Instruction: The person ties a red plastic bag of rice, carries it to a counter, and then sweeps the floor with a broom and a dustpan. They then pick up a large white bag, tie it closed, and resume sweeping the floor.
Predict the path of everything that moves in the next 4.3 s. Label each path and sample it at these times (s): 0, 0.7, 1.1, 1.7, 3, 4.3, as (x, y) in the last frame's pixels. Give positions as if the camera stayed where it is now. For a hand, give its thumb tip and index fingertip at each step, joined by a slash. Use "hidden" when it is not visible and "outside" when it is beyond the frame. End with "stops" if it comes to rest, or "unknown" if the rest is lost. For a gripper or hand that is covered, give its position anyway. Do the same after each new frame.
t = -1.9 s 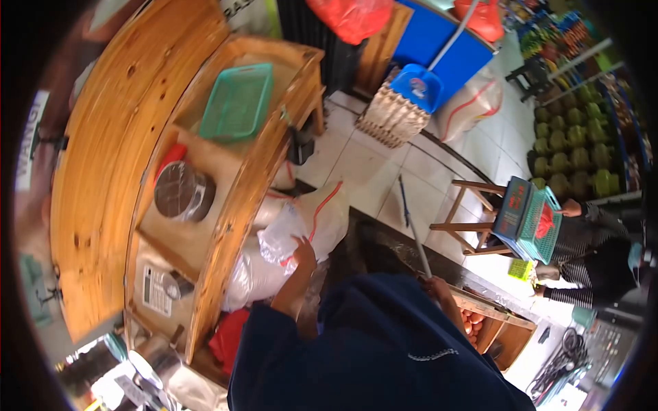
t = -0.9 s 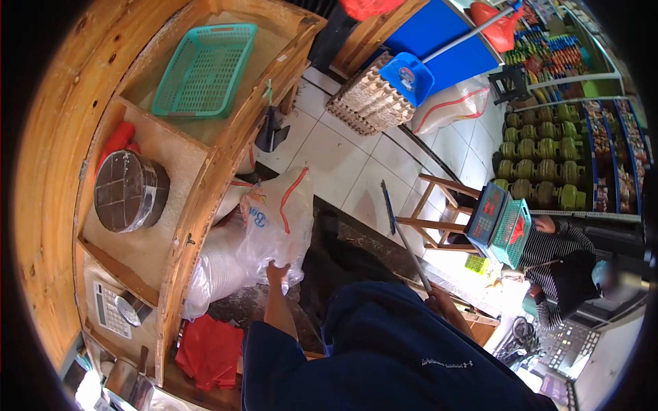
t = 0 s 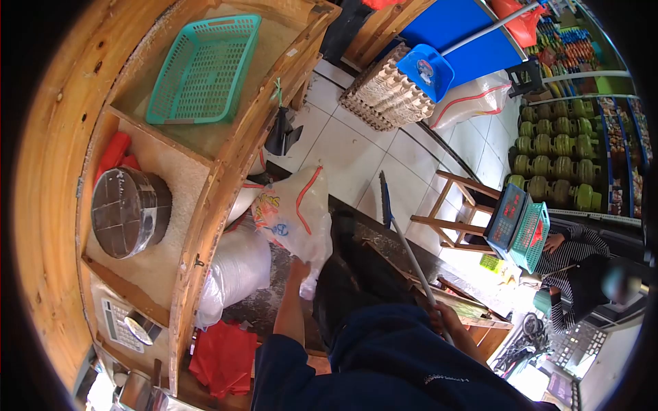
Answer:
blue broom with grey handle: (404, 245) (429, 195) (397, 217) (386, 219) (364, 171) (430, 231)
white sack with red stripe: (295, 219) (295, 222) (296, 240) hidden hidden (287, 230)
left hand: (312, 260)/(300, 255) (306, 285)/(296, 282) (317, 306)/(304, 307) unknown
right hand: (435, 303)/(434, 302) (437, 227)/(435, 213) (416, 241)/(409, 229) (405, 243)/(399, 231) (374, 201)/(370, 189) (431, 261)/(428, 247)

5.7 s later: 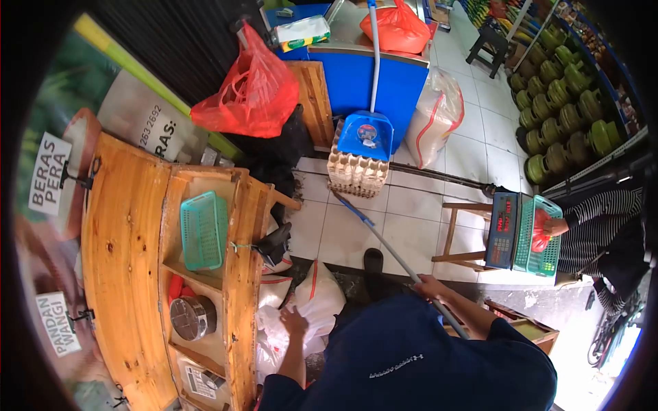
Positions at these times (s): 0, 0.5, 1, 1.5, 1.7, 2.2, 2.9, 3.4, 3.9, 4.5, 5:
blue broom with grey handle: (392, 251) (416, 247) (346, 208) (314, 180) (308, 181) (309, 184) (326, 187) (329, 211) (354, 221) (336, 224) (321, 225)
white sack with red stripe: (311, 303) (292, 302) stops
left hand: (303, 315)/(294, 303) (301, 232)/(296, 222) (228, 208)/(215, 201) (232, 210)/(218, 204) (233, 210)/(219, 203) (231, 210)/(218, 204) (205, 269)/(189, 278) (210, 274)/(196, 281) (213, 277)/(200, 284) unknown
right hand: (416, 284)/(413, 282) (435, 280)/(434, 276) (373, 234)/(369, 237) (321, 192)/(322, 199) (315, 197)/(317, 202) (320, 202)/(324, 209) (360, 205)/(355, 195) (344, 220)/(341, 212) (397, 227)/(382, 218) (362, 250)/(367, 250) (349, 234)/(343, 227)

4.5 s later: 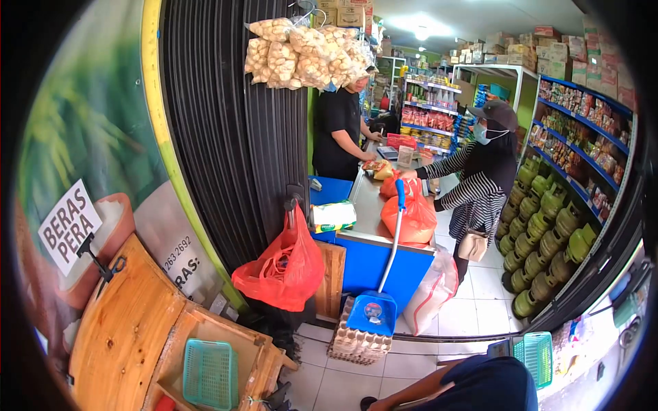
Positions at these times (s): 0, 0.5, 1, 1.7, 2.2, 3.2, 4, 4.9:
blue broom with grey handle: (352, 391) (336, 392) (348, 396) (335, 391) outside outside (370, 400) (370, 387)
right hand: (373, 410)/(376, 410) (364, 399)/(357, 394) (388, 396)/(375, 391) (365, 404)/(362, 397) outside outside (410, 404)/(410, 401) (398, 387)/(400, 384)

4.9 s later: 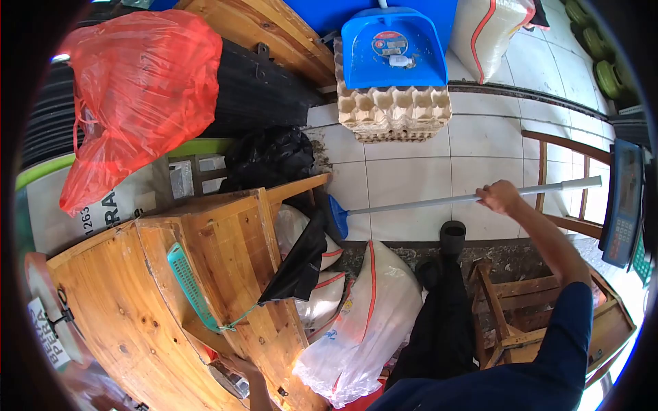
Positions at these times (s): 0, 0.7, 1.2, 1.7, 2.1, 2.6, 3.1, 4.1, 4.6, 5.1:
blue broom with grey handle: (432, 202) (405, 244) (418, 264) (403, 293) (398, 292) (340, 251) (388, 298) (399, 330) (437, 319) (443, 369)
left hand: (229, 351)/(219, 347) (234, 349)/(223, 349) (233, 349)/(219, 349) (232, 349)/(216, 351) (230, 354)/(212, 357) stops
right hand: (481, 200)/(484, 193) (444, 258)/(453, 255) (472, 292)/(482, 286) (464, 332)/(474, 327) (461, 351)/(471, 348) (365, 289)/(367, 273) (420, 335)/(426, 321) (438, 353)/(437, 348) (475, 353)/(477, 337) (488, 402)/(494, 387)

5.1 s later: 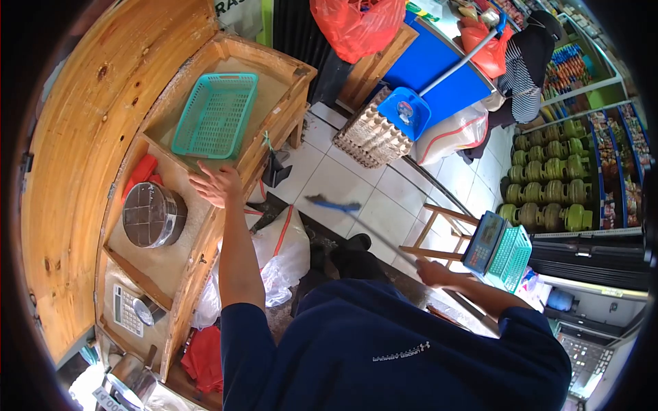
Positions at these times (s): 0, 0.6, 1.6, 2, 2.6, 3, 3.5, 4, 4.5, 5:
blue broom with grey handle: (386, 242) (379, 264) (352, 252) (365, 224) (367, 101) (355, 67) (372, 67) (367, 51) (363, 70) (363, 70)
right hand: (417, 270)/(417, 263) (417, 288)/(415, 289) (402, 296)/(398, 289) (402, 255)/(395, 251) (404, 72)/(399, 79) (387, 25)/(391, 38) (399, 24)/(399, 29) (416, 14)/(422, 13) (559, 10)/(564, 14) (463, 111)/(431, 93)

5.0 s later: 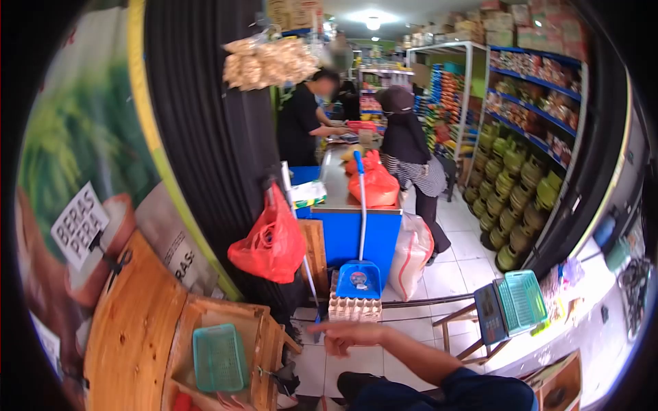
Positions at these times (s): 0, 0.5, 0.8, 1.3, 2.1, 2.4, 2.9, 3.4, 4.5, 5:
right hand: (331, 322)/(314, 317) (273, 393)/(278, 404) (272, 394)/(280, 399) outside outside outside outside outside outside outside

